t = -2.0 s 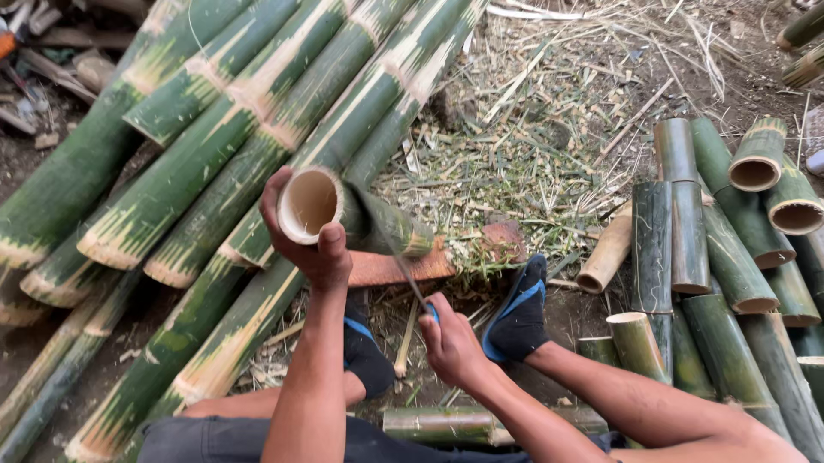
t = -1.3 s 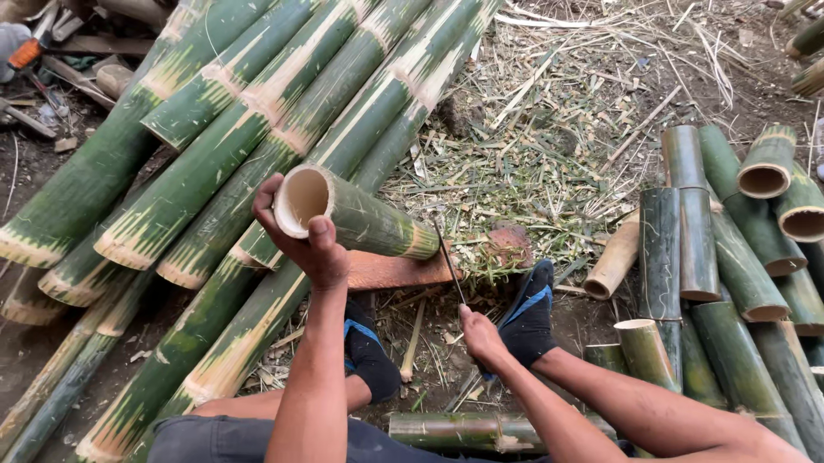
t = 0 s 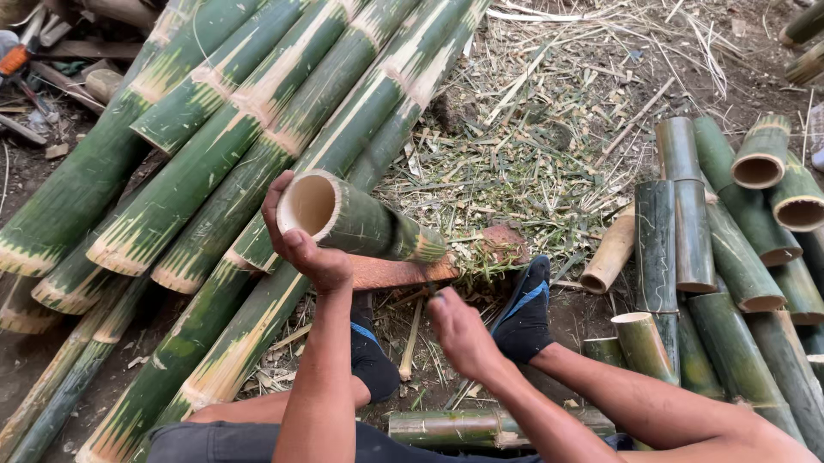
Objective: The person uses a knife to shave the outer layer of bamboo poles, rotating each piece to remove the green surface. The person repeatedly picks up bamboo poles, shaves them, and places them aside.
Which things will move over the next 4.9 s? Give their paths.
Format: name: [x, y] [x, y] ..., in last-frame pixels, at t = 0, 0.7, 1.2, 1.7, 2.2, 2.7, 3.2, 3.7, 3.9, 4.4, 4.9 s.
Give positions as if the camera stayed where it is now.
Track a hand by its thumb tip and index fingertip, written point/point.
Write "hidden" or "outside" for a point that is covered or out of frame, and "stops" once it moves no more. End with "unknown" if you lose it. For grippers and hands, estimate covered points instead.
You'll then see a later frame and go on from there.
hollow green bamboo section: [363, 225] [374, 227] [377, 232] [370, 239] [390, 236] [387, 241] [384, 221] [331, 196] [319, 204] [318, 188] [301, 187]
long knife with blue handle: hidden [433, 230] [441, 263] [436, 267] [430, 270] [472, 279] [467, 252] [479, 263] [445, 276] [458, 264] [421, 206]
left hand: [283, 228]/[283, 178] [299, 219]/[316, 171] [288, 220]/[321, 171] [284, 230]/[310, 188] [303, 229]/[340, 191] [299, 228]/[333, 193] [285, 205]/[320, 169] [375, 198]/[313, 204] [369, 204]/[302, 215] [374, 211]/[315, 201] [361, 212]/[316, 203]
right hand: [442, 308]/[444, 327] [457, 302]/[459, 318] [455, 301]/[459, 310] [467, 308]/[471, 322] [445, 294]/[450, 306] [470, 292]/[474, 308] [470, 288]/[472, 302] [472, 302]/[479, 317] [448, 306]/[460, 311] [464, 311]/[473, 300] [437, 271]/[446, 266]

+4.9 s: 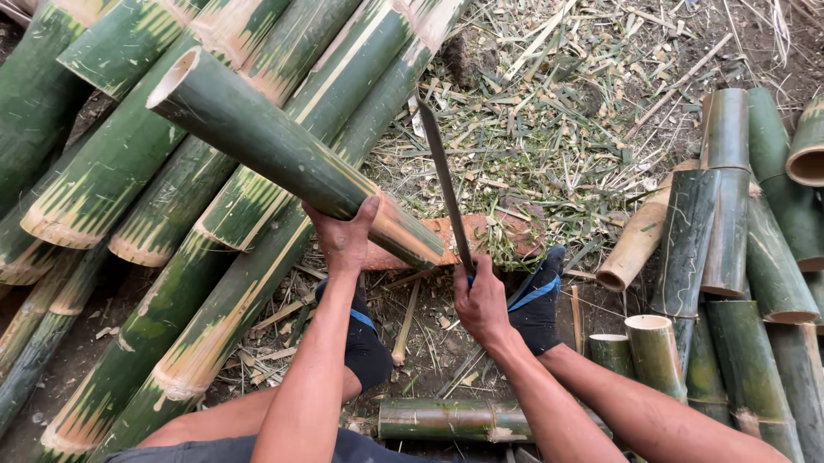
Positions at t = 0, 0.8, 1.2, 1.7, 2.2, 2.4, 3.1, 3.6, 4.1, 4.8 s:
hollow green bamboo section: [299, 163] [304, 169] [299, 169] [295, 173] [289, 173] [289, 174] [298, 184] [297, 189] [298, 194] [296, 187]
long knife with blue handle: [445, 189] [450, 220] [437, 213] [441, 226] [430, 219] [440, 206] [457, 221] [454, 216] [457, 215] [454, 192]
left hand: [374, 198]/[317, 181] [382, 207]/[323, 187] [380, 213]/[323, 184] [377, 215]/[326, 187] [371, 224]/[331, 189] [370, 226]/[326, 190] [379, 221]/[313, 193] [381, 225]/[308, 198] [381, 227]/[313, 201] [377, 234]/[328, 197]

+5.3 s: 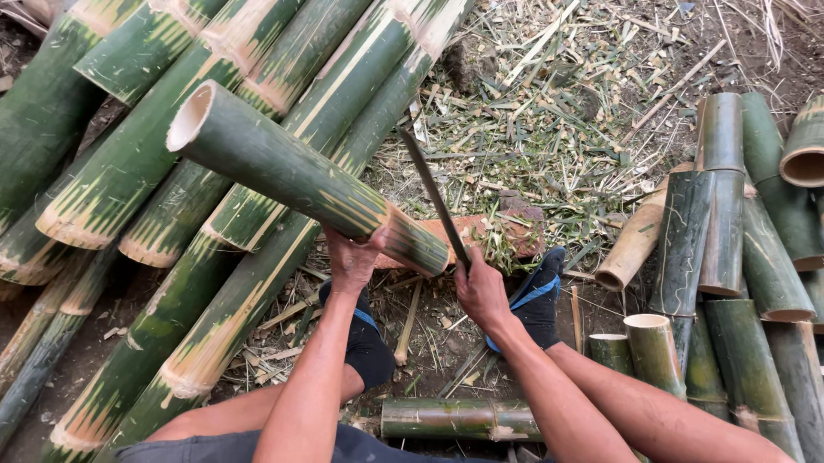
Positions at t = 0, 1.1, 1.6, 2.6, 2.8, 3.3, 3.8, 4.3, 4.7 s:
long knife with blue handle: [436, 202] [448, 213] [451, 201] [450, 199] [452, 186] [448, 191] [451, 183] [443, 201] [452, 237]
left hand: [386, 236]/[339, 199] [378, 210]/[315, 183] [371, 216]/[323, 186] [375, 220]/[333, 192] [379, 219]/[336, 190] [379, 221]/[339, 195] [371, 224]/[342, 198] [371, 231]/[345, 203] [371, 218]/[313, 194]
right hand: [461, 267]/[468, 264] [468, 261]/[477, 259] [468, 261]/[475, 255] [467, 266]/[476, 263] [462, 255]/[468, 255] [459, 258]/[465, 255] [462, 253]/[470, 252] [461, 264]/[466, 263] [463, 286]/[472, 282]

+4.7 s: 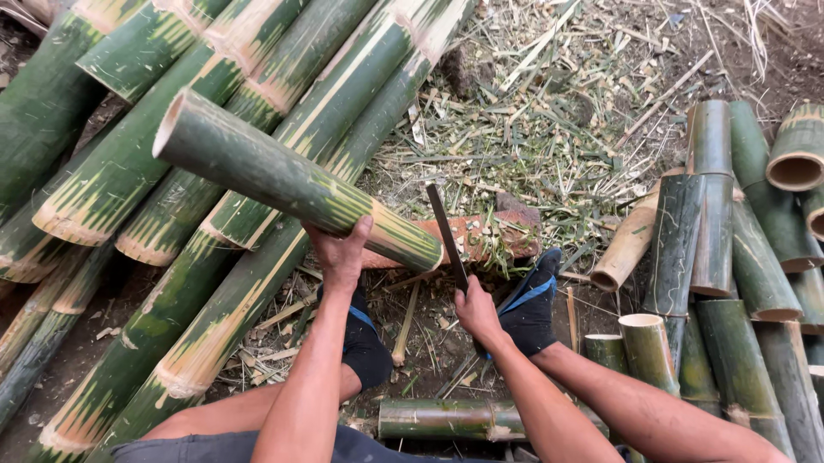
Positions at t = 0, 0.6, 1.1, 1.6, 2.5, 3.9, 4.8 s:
long knife with blue handle: [448, 239] [456, 191] [447, 186] [452, 191] [464, 182] [450, 213] [452, 204]
left hand: [368, 219]/[310, 196] [372, 222]/[314, 198] [379, 228]/[330, 196] [374, 228]/[335, 196] [379, 217]/[306, 197] [386, 223]/[322, 192] [384, 215]/[322, 189]
right hand: [459, 288]/[468, 284] [462, 259]/[470, 257] [460, 256]/[467, 256] [463, 257]/[469, 253] [468, 256]/[478, 255] [467, 267]/[473, 259] [467, 265]/[476, 262]

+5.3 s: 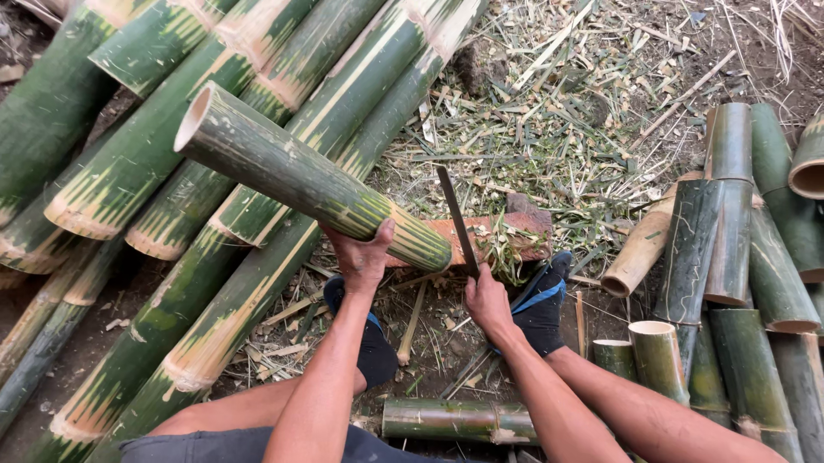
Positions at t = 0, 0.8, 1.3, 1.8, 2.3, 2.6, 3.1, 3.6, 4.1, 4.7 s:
long knife with blue handle: [458, 223] [464, 186] [458, 191] [452, 239] [445, 213] [455, 199] [450, 192] [449, 216] [453, 230] [469, 196]
left hand: [390, 223]/[322, 198] [391, 227]/[327, 199] [384, 231]/[318, 205] [376, 231]/[322, 203] [384, 227]/[326, 199] [384, 227]/[316, 200] [384, 229]/[324, 199] [385, 234]/[327, 200] [377, 235]/[322, 199] [385, 220]/[316, 194]
right hand: [470, 274]/[475, 264] [471, 264]/[478, 264] [468, 265]/[476, 263] [461, 286]/[471, 285] [466, 270]/[471, 269] [470, 270]/[477, 266] [470, 264]/[475, 265] [469, 274]/[476, 266] [467, 281]/[475, 278] [469, 262]/[477, 259]

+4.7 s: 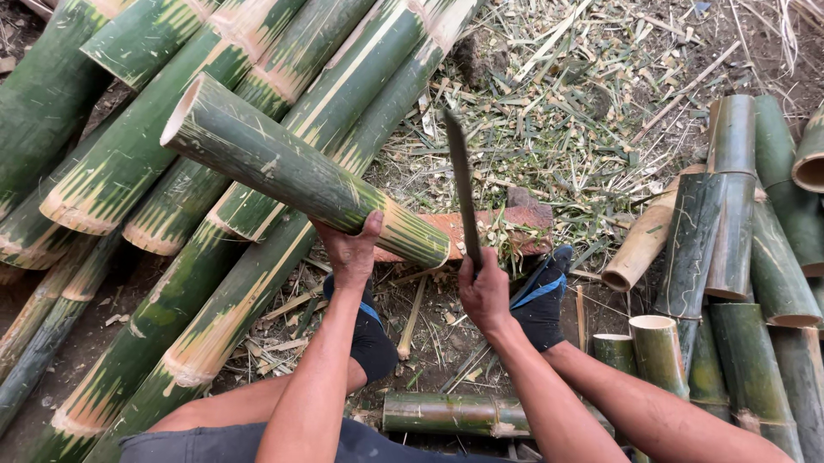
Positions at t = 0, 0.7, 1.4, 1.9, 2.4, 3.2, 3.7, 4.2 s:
long knife with blue handle: [465, 190] [452, 210] [444, 174] [448, 179] [449, 191] [451, 223] [444, 209] [451, 219]
left hand: [379, 215]/[309, 188] [373, 222]/[309, 195] [381, 220]/[326, 187] [376, 223]/[340, 193] [370, 224]/[332, 193] [380, 226]/[314, 190] [383, 226]/[329, 195] [380, 222]/[331, 197]
right hand: [465, 257]/[473, 254] [464, 262]/[470, 254] [462, 247]/[464, 252] [467, 254]/[475, 253] [470, 260]/[473, 259] [463, 276]/[472, 274] [458, 265]/[465, 253] [462, 268]/[468, 255]

